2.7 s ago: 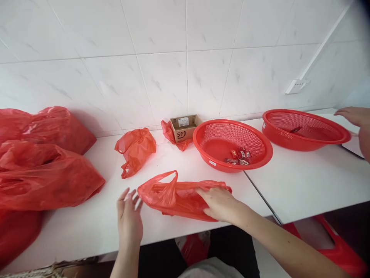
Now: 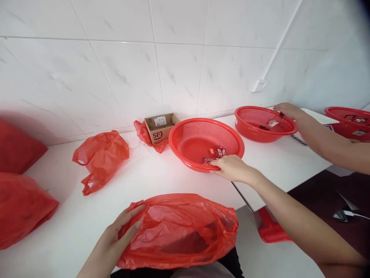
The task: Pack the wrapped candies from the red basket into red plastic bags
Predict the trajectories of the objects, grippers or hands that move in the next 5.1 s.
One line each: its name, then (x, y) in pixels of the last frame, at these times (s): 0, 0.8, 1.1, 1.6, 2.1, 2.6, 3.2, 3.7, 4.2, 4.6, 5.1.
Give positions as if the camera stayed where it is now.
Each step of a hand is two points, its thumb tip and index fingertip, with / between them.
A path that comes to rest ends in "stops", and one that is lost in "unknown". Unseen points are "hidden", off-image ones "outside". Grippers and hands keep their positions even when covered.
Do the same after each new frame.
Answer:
red plastic bag: (178, 230) (183, 225) (182, 218) (179, 215) stops
red plastic basket: (206, 144) (203, 151) stops
red candies with white label: hidden (219, 159) (205, 145) (170, 204) (170, 204) (170, 204) hidden hidden hidden hidden hidden
dark red and white candy packets: hidden (204, 173) (204, 173) (204, 173) (203, 169) (186, 181) (167, 214) stops
small red and yellow candies: hidden (192, 170) (192, 170) (192, 170) (192, 170) (192, 170) (192, 170) (202, 145) (173, 222) stops
small red wrapped candies: hidden hidden (211, 157) (211, 157) (211, 157) (211, 157) (211, 157) (211, 157) (211, 157) (210, 156) (203, 158)
left hand: (140, 218)/(145, 202) (149, 220)/(150, 204) (152, 217)/(148, 200) (154, 217)/(145, 194) (149, 223)/(143, 199) (145, 229)/(139, 207) (145, 223)/(133, 202) (145, 221)/(132, 202) (148, 213)/(136, 195) (144, 220)/(131, 201) (144, 223)/(132, 203)
right hand: (212, 171)/(210, 168) (217, 166)/(217, 161) (204, 149)/(206, 151) (185, 185)/(179, 180) (206, 175)/(202, 171) (182, 186)/(179, 178) (200, 169)/(191, 156) (201, 151)/(201, 149) (166, 193)/(166, 185) (213, 164)/(208, 145) (205, 163)/(200, 156)

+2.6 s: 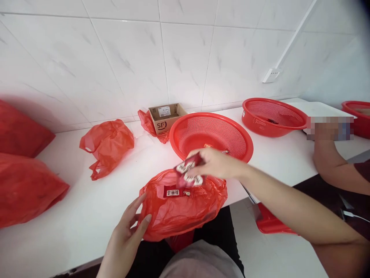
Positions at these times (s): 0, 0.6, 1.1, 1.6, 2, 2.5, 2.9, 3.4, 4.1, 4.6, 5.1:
red plastic bag: (182, 205) (182, 203) (181, 202) (182, 202) (181, 204) (181, 204) (180, 204) (176, 201) (176, 201) (166, 195) (143, 144)
red plastic basket: (212, 141) (212, 141) (212, 141) (212, 141) (212, 141) (212, 141) (212, 141) (212, 141) (213, 132) (219, 132) (219, 132)
dark red and white candy packets: (190, 171) (170, 201) (170, 201) (170, 201) (170, 201) (170, 201) (170, 201) (170, 201) (170, 201) hidden hidden
small red and yellow candies: (196, 161) (196, 161) (207, 137) (177, 208) (177, 208) (177, 208) (177, 208) (177, 208) (177, 208) hidden hidden
small red wrapped candies: (216, 149) (216, 149) (216, 149) (216, 149) (214, 149) (207, 150) (201, 144) (180, 196) (180, 196) hidden hidden
left hand: (150, 214)/(144, 194) (150, 208)/(137, 189) (149, 206)/(136, 189) (153, 199)/(141, 182) (149, 205)/(136, 187) (149, 208)/(137, 189) (147, 208)/(136, 189) (142, 206)/(131, 187) (132, 201)/(122, 187) (96, 183)/(93, 186) (75, 107)/(76, 87)
right hand: (186, 175)/(183, 167) (203, 160)/(195, 147) (205, 143)/(205, 141) (170, 181)/(170, 173) (216, 156)/(212, 138) (208, 155)/(204, 148) (200, 150)/(197, 148) (193, 168)/(186, 159) (210, 155)/(206, 149) (221, 169)/(217, 167) (187, 99)/(186, 92)

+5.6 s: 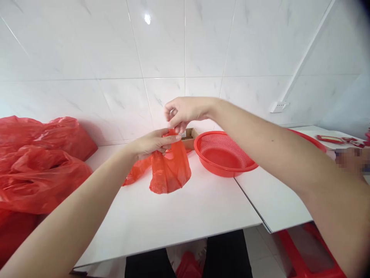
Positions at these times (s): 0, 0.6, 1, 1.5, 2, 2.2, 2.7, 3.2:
red plastic bag: (171, 166) (168, 168) (179, 175) (182, 172) (182, 191) (183, 185) (182, 180) (168, 189)
left hand: (180, 137)/(180, 136) (171, 149)/(171, 153) (169, 150)/(177, 142) (159, 178)/(159, 188) (184, 162)/(179, 173) (177, 158)/(177, 172) (176, 169)/(176, 169) (172, 164)/(174, 164)
right hand: (169, 130)/(169, 120) (175, 154)/(173, 153) (175, 144)/(169, 144) (197, 148)/(200, 155) (173, 150)/(175, 156) (181, 150)/(180, 148) (181, 168)/(177, 161) (177, 163)/(174, 165)

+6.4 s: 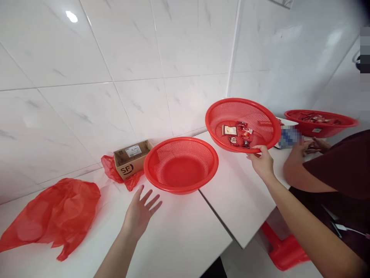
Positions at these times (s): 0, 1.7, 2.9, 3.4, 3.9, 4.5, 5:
red plastic bag: (58, 216) (49, 234) hidden hidden outside outside outside
red plastic basket: (242, 126) (160, 198) stops
handful of red wrapped candies: hidden (163, 193) (202, 189) (198, 169) outside outside outside
brown and cream candy packets: (230, 133) (149, 208) stops
left hand: (146, 185)/(147, 182) outside/(3, 250) unknown
right hand: (249, 153)/(253, 149) (58, 277)/(47, 277) (198, 204)/(191, 183) (193, 179)/(195, 171) outside (132, 247)/(116, 249) (204, 206)/(198, 199)

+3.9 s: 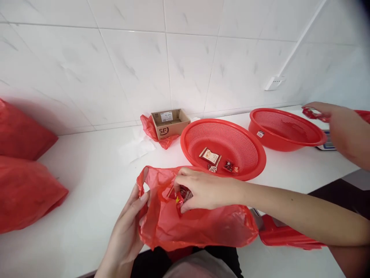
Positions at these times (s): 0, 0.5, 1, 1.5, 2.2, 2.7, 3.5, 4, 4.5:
red plastic bag: (191, 216) (187, 211) (182, 211) (182, 212) (181, 211) (178, 216) (178, 214) (170, 210) (152, 203)
handful of red wrapped candies: (183, 196) (183, 204) (183, 204) (183, 204) (183, 204) (183, 204) (183, 204) (183, 204) hidden
small dark and orange-red candies: (231, 167) (228, 166) (225, 166) (230, 170) (171, 213) (171, 213) (171, 213) (171, 213) hidden
brown and cream candy packets: (210, 158) (210, 158) (210, 158) (210, 158) (210, 158) (209, 158) (209, 142) (174, 209) hidden
left hand: (150, 193)/(146, 173) (144, 203)/(140, 178) (146, 206)/(141, 181) (145, 206)/(139, 181) (144, 205)/(136, 178) (145, 210)/(134, 180) (140, 206)/(132, 181) (127, 209)/(129, 203) (41, 196)/(50, 192)
right hand: (183, 214)/(181, 197) (191, 180)/(178, 178) (230, 175)/(224, 168) (232, 178)/(230, 174) (186, 175)/(180, 164) (213, 164)/(208, 162) (205, 147)/(196, 137) unknown

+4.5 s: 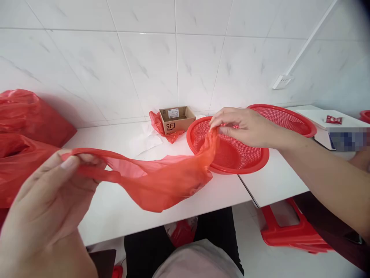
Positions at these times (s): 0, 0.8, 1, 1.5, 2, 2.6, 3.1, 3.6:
red plastic bag: (162, 179) (159, 173) (158, 179) (160, 171) (161, 187) (163, 170) (178, 186) (160, 169)
left hand: (87, 160)/(92, 157) (174, 143)/(175, 147) (160, 135)/(164, 146) (156, 161)/(164, 164) (149, 160)/(163, 148) (133, 166)/(150, 177) (167, 162)/(165, 174) (160, 167)/(162, 163)
right hand: (221, 124)/(215, 127) (150, 126)/(138, 121) (158, 142)/(155, 132) (163, 140)/(155, 137) (168, 151)/(172, 155) (177, 131)/(181, 133) (146, 147)/(150, 147) (169, 160)/(167, 156)

